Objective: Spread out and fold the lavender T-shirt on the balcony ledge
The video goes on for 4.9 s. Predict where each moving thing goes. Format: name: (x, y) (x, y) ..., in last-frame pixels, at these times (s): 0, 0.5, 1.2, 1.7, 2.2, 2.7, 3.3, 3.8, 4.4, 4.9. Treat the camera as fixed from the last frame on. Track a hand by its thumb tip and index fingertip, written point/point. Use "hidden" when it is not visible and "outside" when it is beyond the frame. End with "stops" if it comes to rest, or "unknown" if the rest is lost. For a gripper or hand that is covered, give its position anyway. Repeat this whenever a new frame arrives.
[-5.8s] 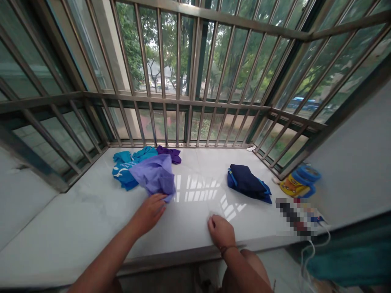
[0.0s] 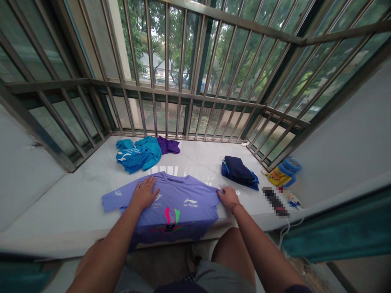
left hand: (157, 188)/(156, 179) (157, 189)/(156, 179) (151, 186)/(152, 178) (125, 190)/(121, 196) (144, 201)/(142, 197) (129, 225)/(130, 226) (138, 222)/(142, 215) (131, 221)/(136, 222) (148, 185)/(154, 184) (151, 170)/(152, 171)
right hand: (218, 190)/(220, 194) (224, 189)/(225, 187) (188, 190)/(191, 180) (188, 188)/(190, 178) unknown

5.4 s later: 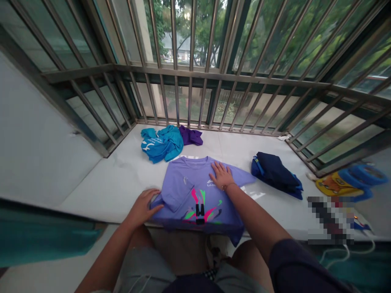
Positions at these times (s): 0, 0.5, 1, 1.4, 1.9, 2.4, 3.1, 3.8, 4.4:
left hand: (161, 202)/(160, 192) (155, 195)/(159, 192) (156, 198)/(161, 192) (157, 197)/(160, 195) (155, 194)/(160, 192) (154, 196)/(159, 196) (158, 194)/(161, 193) (158, 196)/(158, 199) (179, 176)/(180, 169)
right hand: (211, 174)/(212, 164) (185, 179)/(188, 180) (189, 176)/(191, 177) (190, 176)/(191, 176) (189, 176)/(191, 175) (173, 212)/(176, 208) (168, 218)/(169, 215) (173, 207)/(176, 190) (172, 207)/(176, 190)

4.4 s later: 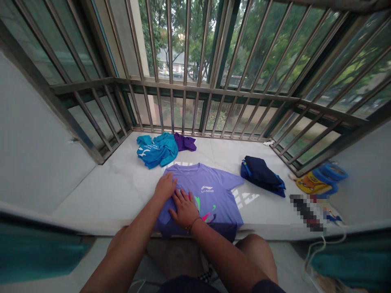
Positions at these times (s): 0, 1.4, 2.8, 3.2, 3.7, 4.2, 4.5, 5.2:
left hand: (174, 180)/(174, 173) (174, 178)/(171, 169) (202, 171)/(205, 168) stops
right hand: (168, 210)/(171, 193) (234, 179)/(233, 179) (236, 194)/(234, 193) (225, 191)/(222, 187) (226, 215)/(221, 207) (204, 203)/(203, 201) (222, 206)/(216, 196) (235, 198)/(234, 200)

